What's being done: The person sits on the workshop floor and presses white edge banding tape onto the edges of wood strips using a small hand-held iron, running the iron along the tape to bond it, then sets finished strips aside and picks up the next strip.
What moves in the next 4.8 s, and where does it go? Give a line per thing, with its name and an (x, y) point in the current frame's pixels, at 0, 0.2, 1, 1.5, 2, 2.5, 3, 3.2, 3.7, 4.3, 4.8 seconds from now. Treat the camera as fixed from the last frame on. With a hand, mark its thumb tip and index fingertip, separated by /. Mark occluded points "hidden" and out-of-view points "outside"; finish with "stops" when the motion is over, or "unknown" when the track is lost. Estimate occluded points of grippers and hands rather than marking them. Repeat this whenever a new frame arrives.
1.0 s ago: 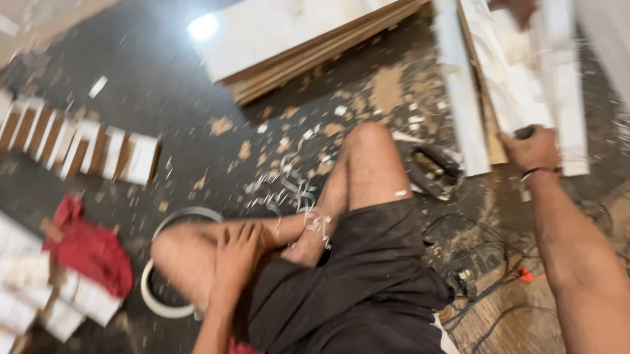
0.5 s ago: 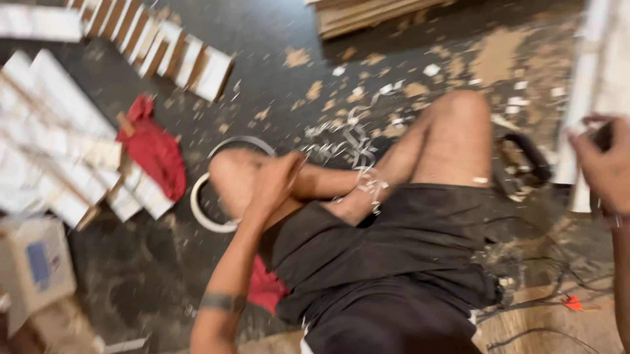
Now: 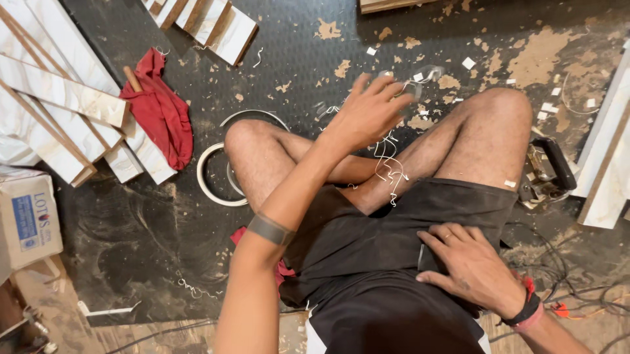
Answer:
dark flat metal scraper blade: (431, 259) (449, 251) stops
bunch of curly white tape trimmings: (388, 149) (381, 129) (377, 111) (388, 122) hidden hidden hidden hidden hidden hidden hidden
left hand: (397, 121)/(409, 95) (353, 140)/(350, 94) (347, 171)/(348, 145) (362, 175)/(368, 162) (364, 171)/(370, 161) (364, 171)/(364, 165) (366, 169)/(367, 162) (364, 168)/(365, 165) (316, 17)/outside (363, 174)/(358, 146) (238, 108)/(228, 103)
right hand: (417, 278)/(417, 231) (413, 227)/(419, 186) (371, 134)/(378, 60) (392, 103)/(384, 93) outside (400, 103)/(400, 97) outside outside (457, 102)/(458, 95) (448, 108)/(449, 98) (409, 148)/(405, 131)

